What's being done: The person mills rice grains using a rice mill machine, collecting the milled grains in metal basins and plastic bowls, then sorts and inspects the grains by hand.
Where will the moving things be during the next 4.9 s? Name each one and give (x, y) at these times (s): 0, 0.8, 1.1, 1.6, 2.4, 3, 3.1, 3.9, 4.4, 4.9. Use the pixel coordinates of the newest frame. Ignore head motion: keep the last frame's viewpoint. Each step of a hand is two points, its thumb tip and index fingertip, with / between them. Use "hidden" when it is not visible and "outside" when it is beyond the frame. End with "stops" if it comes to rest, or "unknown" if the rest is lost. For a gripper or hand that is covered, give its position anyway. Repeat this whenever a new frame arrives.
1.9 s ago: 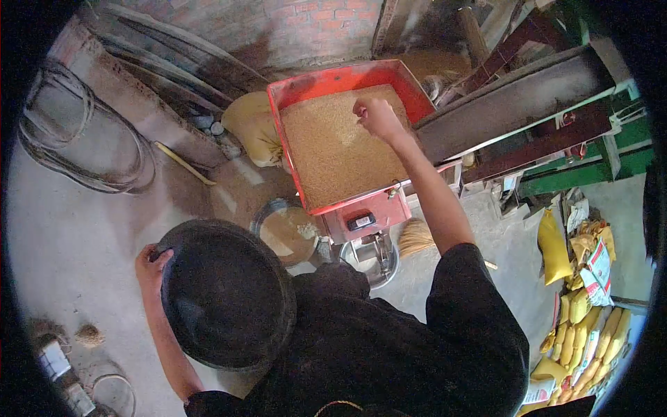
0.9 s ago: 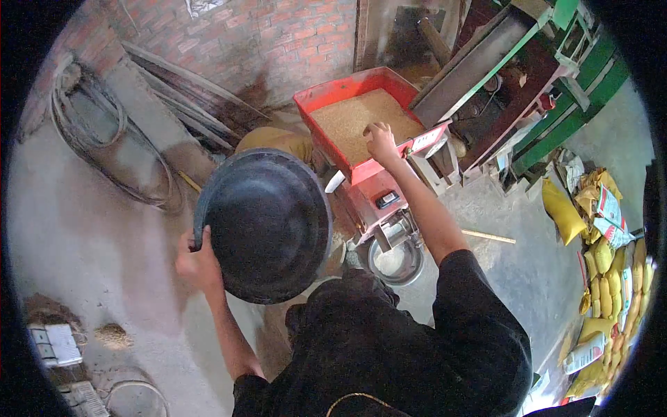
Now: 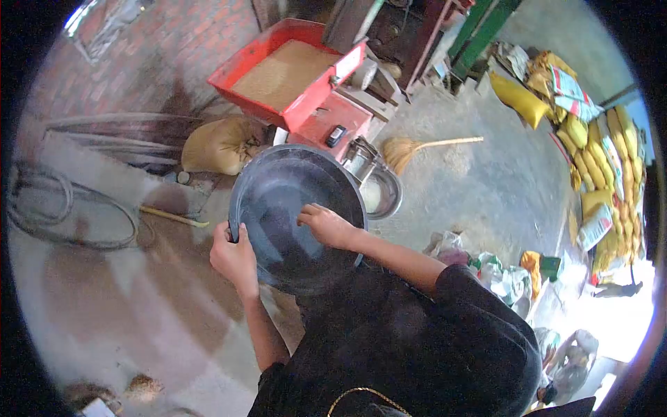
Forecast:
black plastic basin: (297, 219) (357, 251) (367, 244) (368, 205) (363, 192) (360, 191) (359, 191) hidden hidden hidden
stainless steel basin: (376, 193) (376, 193) (376, 193) (376, 193) (386, 218) (405, 248) (405, 247) (433, 222) (501, 252) (563, 318)
left hand: (242, 226)/(229, 227) (334, 235)/(329, 232) (348, 229)/(344, 228) (347, 211)/(345, 211) (355, 200)/(355, 199) (352, 207)/(351, 208) (349, 207)/(347, 210) (447, 184)/(447, 171) (537, 208)/(548, 192) (598, 297)/(608, 291)
right hand: (311, 227)/(302, 222) (399, 247)/(411, 237) (400, 247)/(398, 249) (397, 209)/(397, 209) (393, 230)/(392, 232) (404, 267)/(404, 269) (405, 266)/(404, 268) (438, 258)/(434, 260) (481, 307)/(478, 302) (524, 337)/(521, 339)

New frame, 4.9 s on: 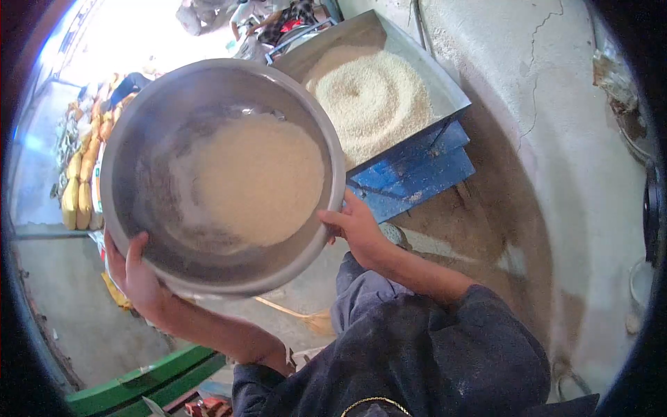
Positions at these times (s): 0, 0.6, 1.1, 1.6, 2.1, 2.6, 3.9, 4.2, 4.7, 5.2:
stainless steel basin: (223, 177) (283, 70) (284, 80) (195, 107) (325, 300) (393, 365) (386, 361) (376, 363) (365, 349) (356, 304)
left hand: (140, 237)/(114, 213) (339, 27)/outside (371, 39)/outside (143, 147)/(110, 123) (229, 277)/(212, 200) (359, 345)/(396, 340) (386, 278)/(388, 275) (377, 272)/(378, 269) (351, 247)/(350, 244) (293, 215)/(290, 213)
right hand: (322, 213)/(324, 195) (325, 120)/(312, 116) (325, 121)/(314, 119) (314, 144)/(341, 118) (331, 292)/(359, 279) (349, 359)/(360, 355) (330, 346)/(331, 344) (317, 344)/(314, 344) (313, 338)/(312, 337) (313, 302)/(311, 302)

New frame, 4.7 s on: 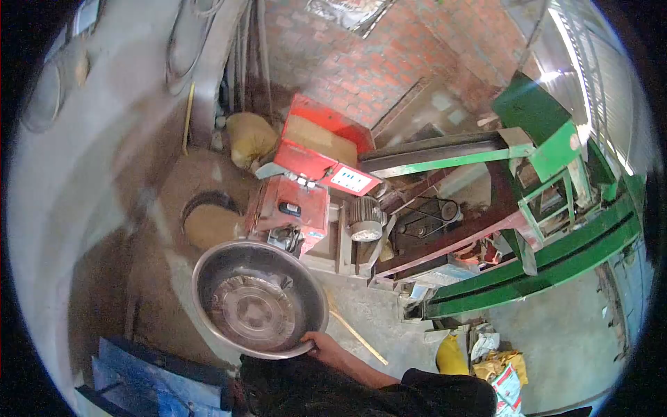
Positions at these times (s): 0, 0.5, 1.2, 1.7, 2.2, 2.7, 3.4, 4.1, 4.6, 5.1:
black plastic basin: (266, 282) (266, 282) (266, 282) (247, 290) (237, 309) (228, 325) (251, 319) (190, 363) hidden hidden
stainless steel basin: (261, 299) (262, 323) (272, 289) (272, 287) (270, 285) (268, 290) (269, 282) stops
left hand: (232, 371)/(233, 372) (275, 416)/outside (254, 332)/(255, 333) (257, 304)/(255, 304) (229, 330)/(227, 330) (232, 357)/(229, 357) (257, 361)/(251, 358) (210, 416)/(203, 410) outside outside/(136, 407)
right hand: (303, 337)/(303, 338) (298, 346)/(300, 347) (288, 311)/(289, 311) (287, 309)/(288, 309) (284, 306)/(281, 306) (285, 307)/(285, 311) (283, 298)/(279, 297) (228, 333)/(216, 321) unknown

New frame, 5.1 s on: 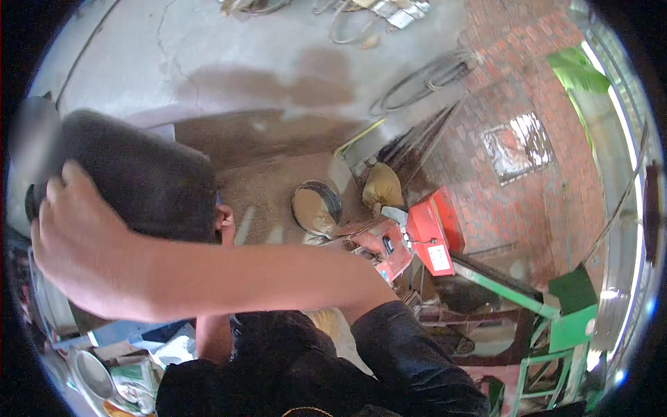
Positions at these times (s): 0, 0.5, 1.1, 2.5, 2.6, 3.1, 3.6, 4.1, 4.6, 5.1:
black plastic basin: (135, 177) (203, 130) (322, 249) (329, 280) (327, 281) (331, 280) (315, 280) (306, 277) (312, 279) (312, 279)
stainless steel basin: (309, 283) (309, 283) (309, 283) (309, 283) (305, 302) (305, 301) (321, 343) (327, 341) (332, 324) (325, 309)
left hand: (210, 209)/(217, 198) (225, 221)/(218, 209) (265, 227)/(264, 228) (316, 267)/(314, 269) (314, 265)/(313, 268) (320, 265)/(320, 268) (300, 268)/(298, 269) (294, 268)/(287, 265) (295, 282)/(289, 284) (305, 285)/(306, 273)
right hand: (61, 263)/(60, 227) (158, 155)/(164, 122) (357, 272)/(355, 273) (308, 314)/(301, 319) (303, 310)/(300, 317) (303, 315)/(299, 317) (303, 370)/(302, 371) (302, 360)/(298, 359) (314, 354)/(312, 354) (327, 351)/(323, 351)

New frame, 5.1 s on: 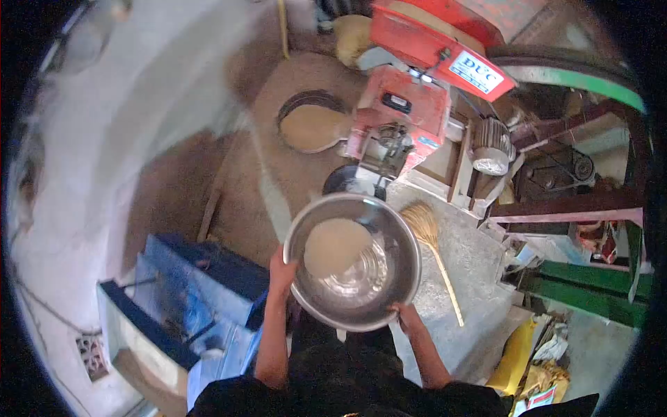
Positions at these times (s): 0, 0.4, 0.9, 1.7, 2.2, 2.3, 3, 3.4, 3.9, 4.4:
stainless steel basin: (352, 262) (243, 273) (187, 286) (122, 310) (113, 387) (120, 396) (123, 393) (95, 362) (125, 313) (306, 249)
left hand: (297, 263)/(293, 245) (185, 300)/(176, 282) (154, 334)/(142, 319) (156, 354)/(152, 344) (157, 363)/(152, 345) (156, 370)/(149, 351) (150, 356)/(135, 337) (161, 350)/(154, 330) (167, 374)/(156, 371) (273, 280)/(250, 275)
right hand: (390, 306)/(389, 305) (321, 298)/(319, 293) (276, 290)/(277, 280) (84, 298)/(72, 265) unknown

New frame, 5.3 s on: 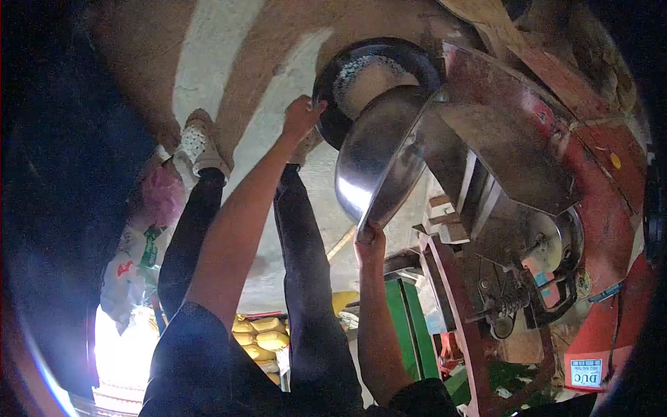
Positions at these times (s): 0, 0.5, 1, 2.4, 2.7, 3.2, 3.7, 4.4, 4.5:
black plastic basin: (373, 89) (333, 86) (178, 99) hidden hidden hidden hidden hidden hidden
stainless steel basin: (386, 158) (389, 142) (373, 112) hidden (370, 115) stops
left hand: (324, 103)/(308, 97) (281, 82)/(277, 74) (133, 147)/(128, 138) unknown
right hand: (373, 221)/(373, 215) (368, 202)/(368, 201) (348, 161)/(344, 160) unknown

